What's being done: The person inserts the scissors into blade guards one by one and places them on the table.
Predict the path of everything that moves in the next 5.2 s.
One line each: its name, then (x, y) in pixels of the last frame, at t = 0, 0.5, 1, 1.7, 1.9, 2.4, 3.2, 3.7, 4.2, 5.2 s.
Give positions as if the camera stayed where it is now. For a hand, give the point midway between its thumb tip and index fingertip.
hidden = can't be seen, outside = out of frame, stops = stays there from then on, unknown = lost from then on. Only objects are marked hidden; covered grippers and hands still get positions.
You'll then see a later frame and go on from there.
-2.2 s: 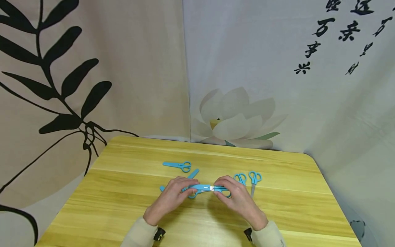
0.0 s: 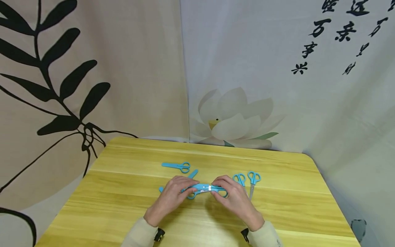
blue-handled scissors: (215, 189) (215, 191) (214, 190) (212, 194) (210, 196) (204, 195) (171, 182) (165, 178) (170, 179) (181, 180)
blue blade guard: (199, 187) (200, 189) (200, 188) (200, 193) (197, 195) (192, 193) (159, 182) (155, 177) (160, 177) (172, 178)
left hand: (195, 187) (196, 188) (197, 188) (196, 194) (195, 196) (191, 195) (159, 183) (154, 178) (159, 178) (170, 179)
right hand: (208, 190) (208, 192) (208, 191) (205, 195) (203, 197) (199, 193) (214, 188) (217, 189) stops

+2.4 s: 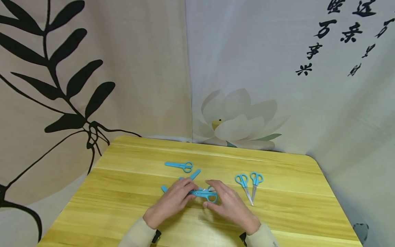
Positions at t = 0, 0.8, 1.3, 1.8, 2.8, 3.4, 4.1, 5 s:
blue-handled scissors: (206, 195) (173, 181) (168, 177) (173, 178) (183, 180) stops
blue blade guard: (194, 193) (162, 181) (158, 175) (163, 176) (174, 177) (173, 177) stops
left hand: (193, 194) (162, 182) (156, 177) (161, 177) (172, 178) (169, 177) (167, 180) (168, 190)
right hand: (201, 193) (216, 188) (219, 189) (220, 189) (221, 190) (220, 190) (222, 189) (247, 182)

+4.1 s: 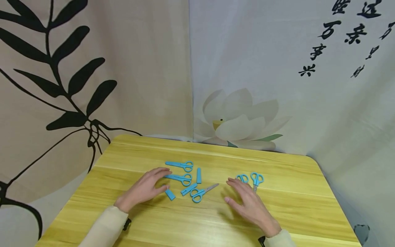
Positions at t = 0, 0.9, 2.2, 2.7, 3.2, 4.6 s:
blue-handled scissors: (256, 184) (256, 184) (274, 197) (278, 199) (279, 199) (277, 196)
left hand: (167, 179) (168, 189) (169, 191) (169, 191) (168, 191) (168, 195)
right hand: (222, 189) (248, 182) (269, 195) stops

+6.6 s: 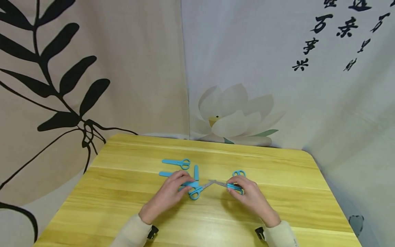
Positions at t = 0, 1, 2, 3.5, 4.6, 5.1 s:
blue-handled scissors: (230, 186) (224, 186) (218, 184) (215, 186) stops
left hand: (189, 185) (194, 184) (198, 184) stops
right hand: (224, 187) (218, 187) (211, 186) (208, 188) stops

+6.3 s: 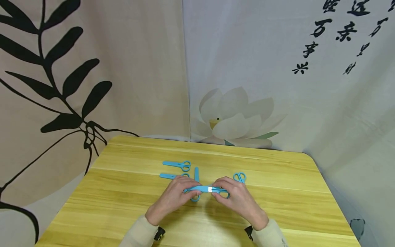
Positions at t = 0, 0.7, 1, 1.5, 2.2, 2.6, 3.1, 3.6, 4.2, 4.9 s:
blue-handled scissors: (216, 190) (215, 189) (215, 189) (214, 189) (213, 191) (208, 195) (176, 191) (168, 191) (168, 194) (174, 194)
blue blade guard: (198, 189) (198, 189) (199, 188) (199, 188) (199, 190) (197, 194) (165, 190) (157, 189) (159, 191) (165, 191)
left hand: (199, 190) (199, 191) (199, 191) (199, 191) (200, 192) (194, 195) (165, 191) (156, 190) (157, 191) (164, 191)
right hand: (209, 191) (208, 191) (207, 190) (206, 190) (205, 191) (199, 195) (214, 183) (229, 178) stops

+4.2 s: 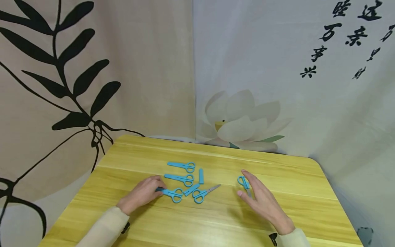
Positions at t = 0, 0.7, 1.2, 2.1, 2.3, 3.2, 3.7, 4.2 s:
blue blade guard: (163, 191) (169, 192) stops
blue-handled scissors: (204, 194) (204, 194) (204, 194) (204, 194) (204, 194) (224, 197) stops
left hand: (162, 192) (168, 191) (174, 186) (178, 190) (176, 191) (178, 190) (178, 191) (175, 194)
right hand: (237, 180) (236, 182) (234, 183) (211, 192) (204, 196) (220, 195) (220, 190) (215, 195)

